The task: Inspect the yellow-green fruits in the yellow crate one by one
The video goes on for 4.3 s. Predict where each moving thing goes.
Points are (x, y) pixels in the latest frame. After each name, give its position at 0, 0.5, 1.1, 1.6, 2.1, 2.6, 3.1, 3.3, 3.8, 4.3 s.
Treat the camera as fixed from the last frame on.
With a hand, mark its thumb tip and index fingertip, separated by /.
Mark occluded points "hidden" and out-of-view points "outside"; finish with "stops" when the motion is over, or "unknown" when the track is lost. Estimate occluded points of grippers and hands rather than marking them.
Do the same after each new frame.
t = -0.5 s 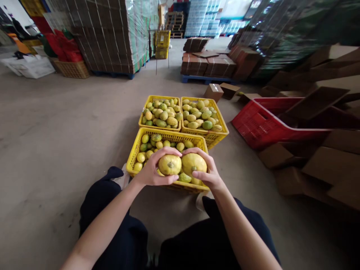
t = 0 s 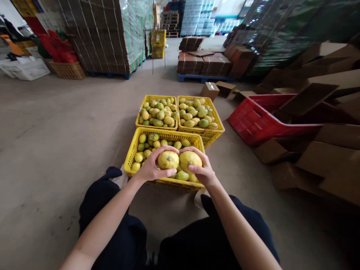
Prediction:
yellow-green fruit: (168, 160) (160, 155) (155, 151) (150, 151) (148, 150) (145, 155) (140, 156) (143, 156) (157, 152) (150, 153)
round yellow fruit: (190, 162) (181, 158) (182, 155) (181, 154) (181, 153) (180, 154) (180, 155) (181, 156) (178, 155) (182, 157)
left hand: (178, 172)/(178, 154) (159, 142)/(162, 145) (150, 141)/(163, 146) (147, 142)/(160, 143) (144, 137)/(158, 140) (141, 137)/(154, 147) (140, 138)/(151, 148) (140, 135)/(152, 148) (150, 138)/(162, 143) (145, 141)/(153, 138)
right hand: (187, 167)/(182, 153) (184, 149)/(180, 150) (186, 146)/(181, 147) (186, 145)/(175, 147) (185, 144)/(173, 146) (183, 145)/(172, 147) (184, 146)/(174, 148) (184, 147)/(175, 149) (181, 147)/(175, 147) (186, 143)/(176, 144)

